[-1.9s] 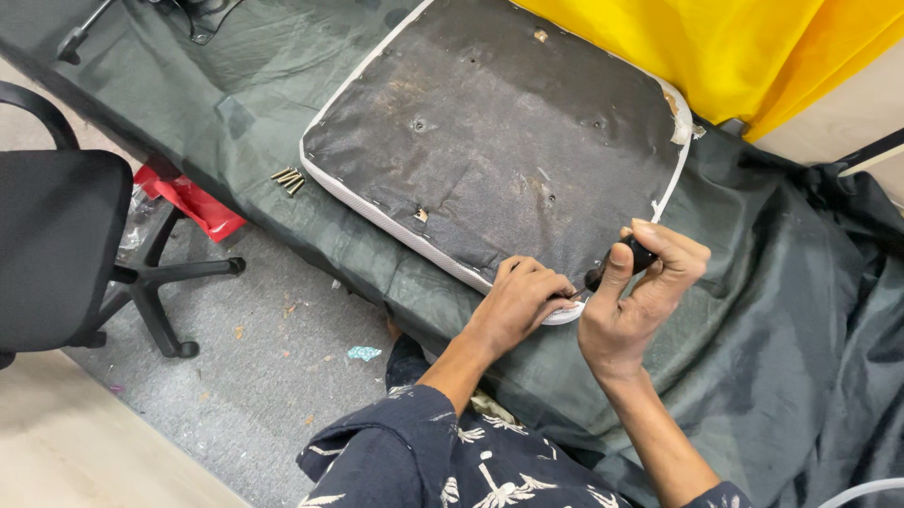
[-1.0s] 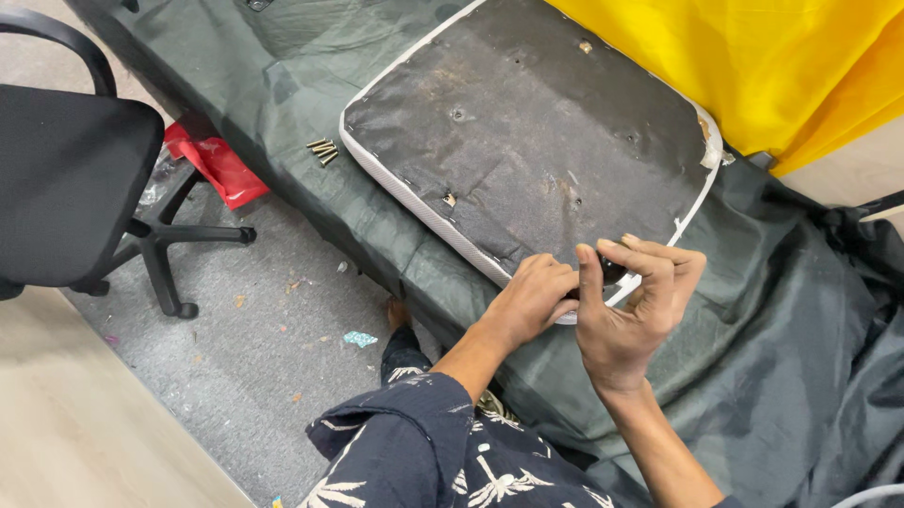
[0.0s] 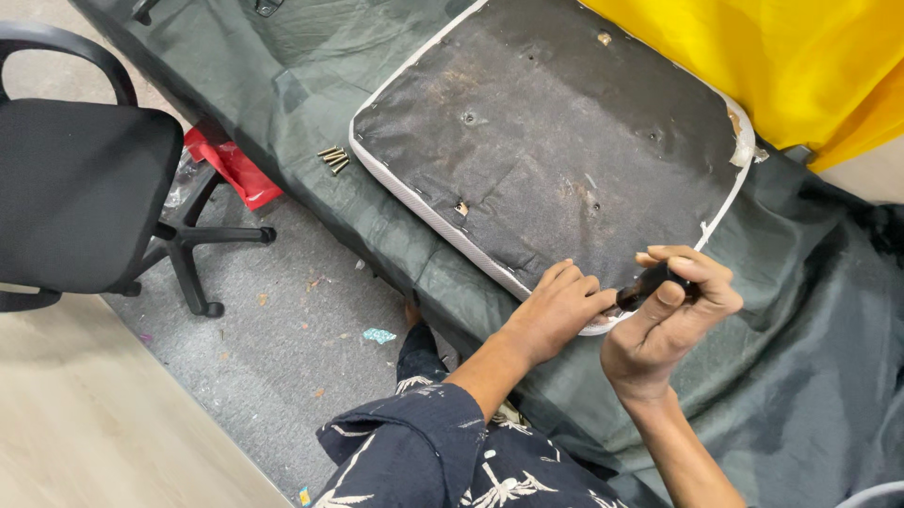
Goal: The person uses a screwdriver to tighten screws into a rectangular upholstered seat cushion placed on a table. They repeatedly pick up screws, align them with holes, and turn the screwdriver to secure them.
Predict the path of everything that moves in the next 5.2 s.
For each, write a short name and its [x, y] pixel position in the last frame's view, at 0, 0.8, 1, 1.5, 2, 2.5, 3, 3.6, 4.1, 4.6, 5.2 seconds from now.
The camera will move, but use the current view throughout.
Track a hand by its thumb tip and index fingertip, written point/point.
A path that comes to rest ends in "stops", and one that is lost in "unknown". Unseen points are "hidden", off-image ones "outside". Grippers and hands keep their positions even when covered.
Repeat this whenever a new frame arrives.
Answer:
black-handled screwdriver: [647, 286] [657, 292] [662, 294] [607, 308] [636, 310] [666, 312] [672, 299] [680, 284] [668, 288] [662, 278] [681, 275]
left hand: [592, 312]/[610, 302] [602, 318]/[607, 302] [604, 321]/[606, 304] [589, 311]/[599, 292] [585, 313]/[592, 293] [591, 320]/[600, 314] [608, 332]/[610, 300] [608, 323]/[600, 305] stops
right hand: [658, 281]/[672, 269] [636, 273]/[674, 275] [639, 282]/[673, 280] [592, 309]/[591, 292] [603, 310]/[592, 330] [658, 274]/[639, 293] [706, 269]/[673, 322] [764, 234]/[670, 264] [706, 222]/[694, 252] [740, 239]/[666, 250] [650, 241]/[686, 247]

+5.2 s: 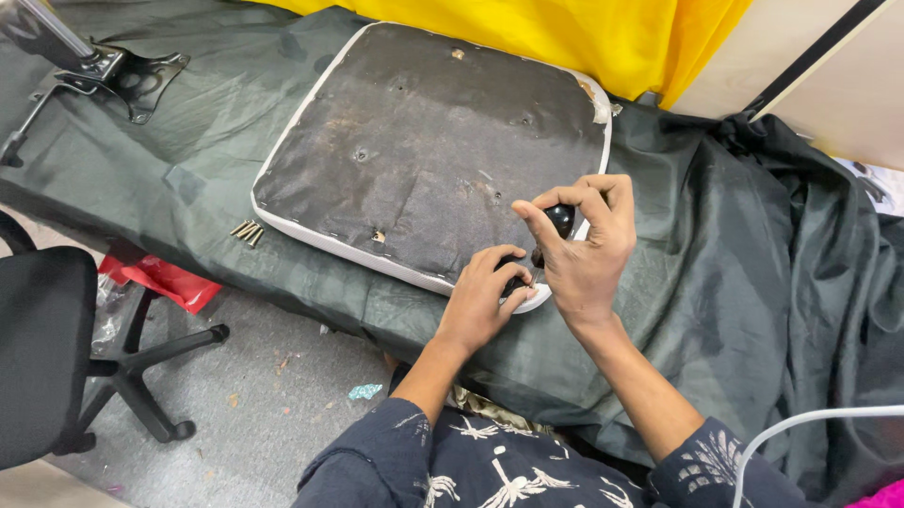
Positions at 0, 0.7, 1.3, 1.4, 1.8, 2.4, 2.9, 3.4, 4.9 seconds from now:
black-handled screwdriver: [552, 229] [547, 232] [550, 237] [561, 244] [564, 246] [570, 253] [574, 242] [562, 238] [573, 264]
small metal screw: [533, 284] [533, 287] [532, 288] [532, 288] [534, 289] [533, 289] [533, 291] [533, 289] [531, 303]
left hand: [531, 295]/[524, 284] [532, 296]/[524, 282] [531, 296]/[524, 281] [531, 297]/[524, 282] [532, 296]/[525, 281] [533, 297]/[527, 280] [535, 298]/[528, 278] [533, 297]/[531, 275] [500, 337]/[526, 287]
right hand: [519, 209]/[547, 205] [549, 214]/[557, 191] [535, 234]/[556, 213] [538, 229]/[566, 212] [549, 241]/[581, 219] [569, 239]/[595, 220] [582, 228]/[600, 200] [565, 225]/[584, 197] [584, 251]/[605, 224]

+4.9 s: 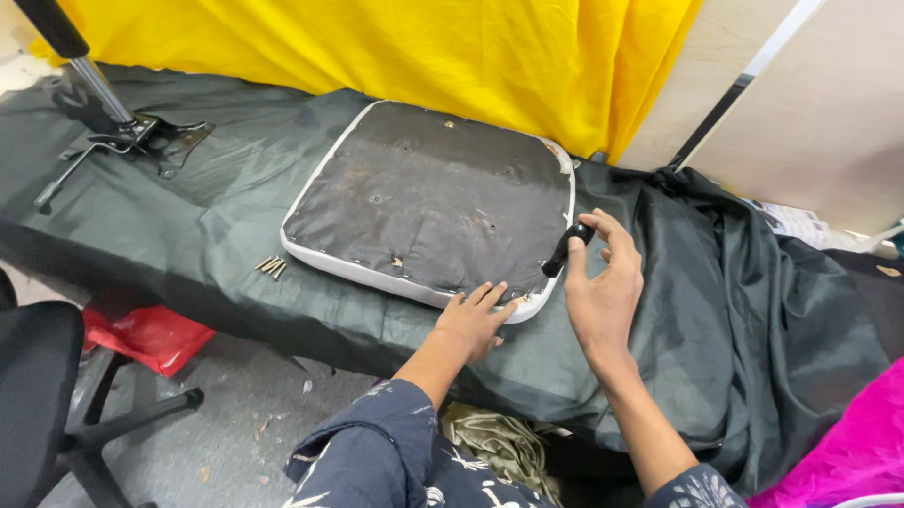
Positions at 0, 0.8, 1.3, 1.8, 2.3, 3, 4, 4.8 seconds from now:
black-handled screwdriver: [564, 251] [578, 253] [581, 254] [581, 258] [563, 256] [573, 242] [588, 218] [584, 224]
small metal screw: [525, 298] [525, 298] [525, 298] [525, 298] [525, 298] [541, 283] hidden [550, 277]
left hand: [496, 344]/[515, 300] [486, 346]/[492, 292] [481, 339]/[488, 292] [491, 331]/[482, 292] [513, 326]/[505, 294] [541, 299]/[535, 285] [541, 285]/[538, 274] [542, 292]/[535, 283]
right hand: [570, 241]/[584, 220] [597, 240]/[617, 217] [598, 236]/[617, 217] [599, 241]/[622, 234] [571, 235]/[589, 226] [565, 228]/[580, 218] [574, 214]/[592, 199] [587, 206]/[596, 186]

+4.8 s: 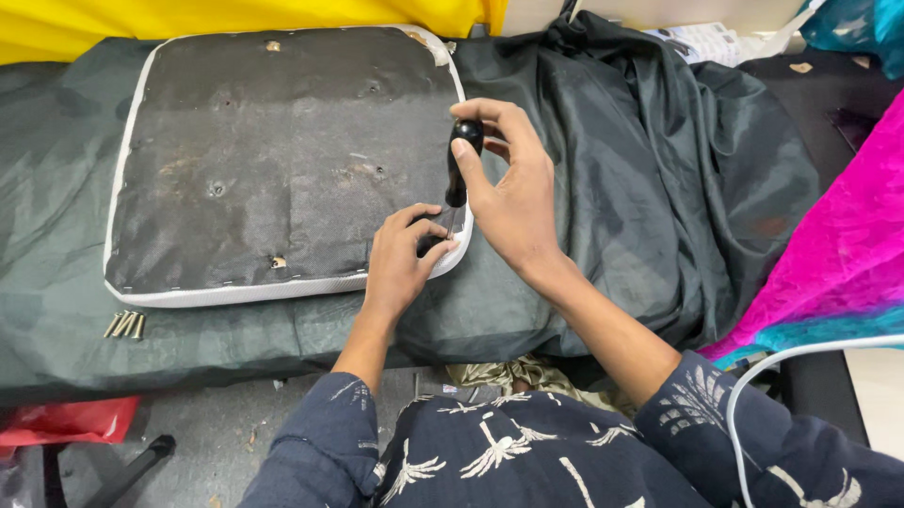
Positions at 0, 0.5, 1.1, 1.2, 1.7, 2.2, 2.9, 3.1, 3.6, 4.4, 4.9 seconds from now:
black-handled screwdriver: [460, 169] [470, 175] [447, 175] [457, 176] [466, 178] [453, 180] [469, 171] [473, 188] [471, 184] [487, 186] [486, 177]
small metal screw: [449, 237] [452, 235] [445, 238] [449, 241] [447, 237] [444, 238] [446, 240] [448, 241] [449, 246] [434, 256] [439, 244]
left hand: [452, 246]/[442, 238] [459, 246]/[438, 241] [457, 249]/[449, 237] [457, 249]/[450, 237] [459, 243]/[438, 239] [460, 246]/[442, 237] [452, 247]/[440, 224] [448, 249]/[444, 223] [450, 249]/[450, 223] [450, 259]/[452, 222] [445, 257]/[442, 224]
right hand: [456, 145]/[459, 114] [435, 156]/[466, 143] [450, 153]/[452, 132] [462, 147]/[461, 129] [464, 157]/[479, 134] [440, 170]/[461, 147] [477, 161]/[486, 132] [459, 163]/[490, 153] [455, 165]/[480, 147] [501, 167]/[513, 141] [501, 162]/[508, 131]

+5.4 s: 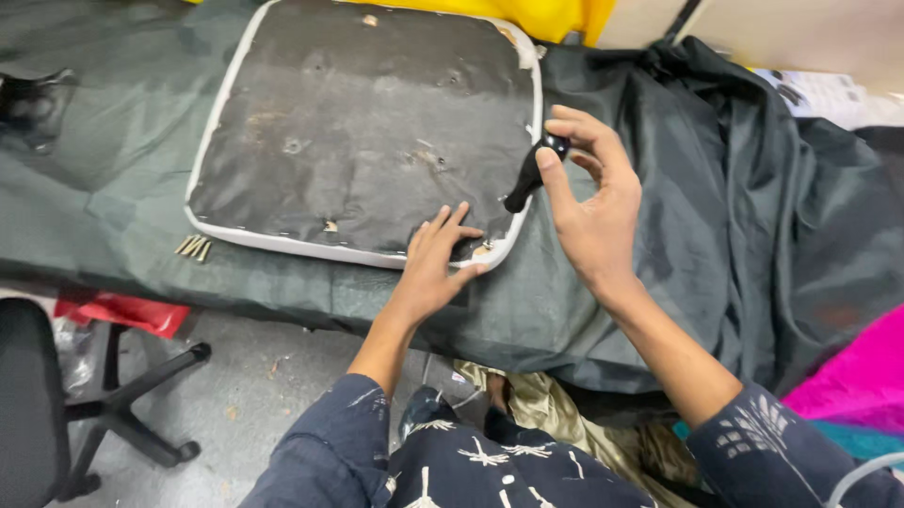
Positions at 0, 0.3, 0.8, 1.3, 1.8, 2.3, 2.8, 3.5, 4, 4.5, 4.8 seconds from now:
black-handled screwdriver: [530, 176] [516, 168] [512, 184] [495, 186] [488, 196] [495, 196] [514, 195] [514, 193] [499, 198] stops
right hand: [541, 155]/[553, 131] [533, 154]/[536, 128] [513, 177]/[532, 147] [508, 168]/[500, 147] [494, 188]/[500, 156] [489, 185]/[506, 160] [507, 176]/[525, 152] [509, 189]/[520, 159] [498, 187]/[505, 155] [508, 195]/[515, 168] [506, 200]/[512, 167]

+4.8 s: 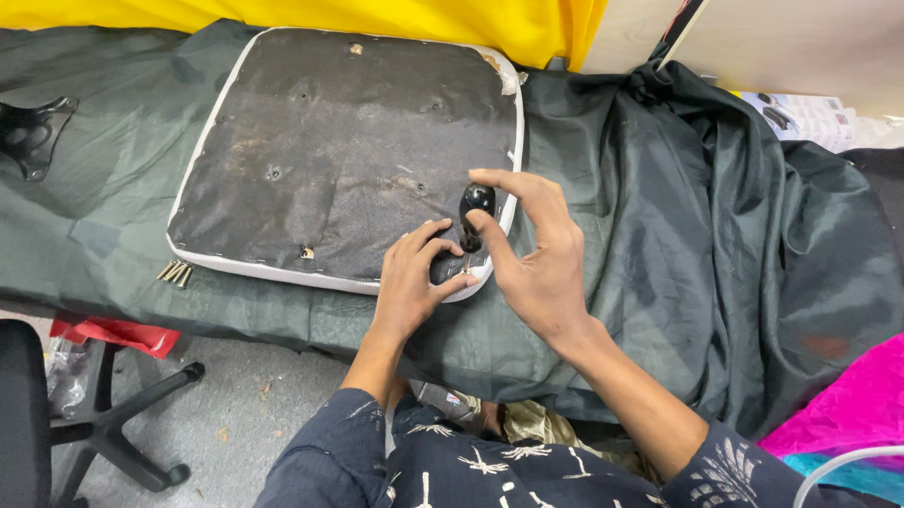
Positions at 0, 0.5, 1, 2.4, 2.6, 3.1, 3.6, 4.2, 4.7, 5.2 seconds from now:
black-handled screwdriver: [475, 219] [472, 223] [471, 225] [471, 219] [464, 226] [469, 223] [477, 222] [473, 217] [474, 222] [493, 223]
right hand: [477, 221]/[480, 188] [473, 226]/[477, 192] [465, 230]/[478, 195] [455, 207]/[474, 190] [468, 216]/[466, 193] [474, 207]/[474, 185] [467, 210]/[478, 189] [476, 203]/[476, 179] [459, 210]/[475, 200] [483, 200]/[502, 187]

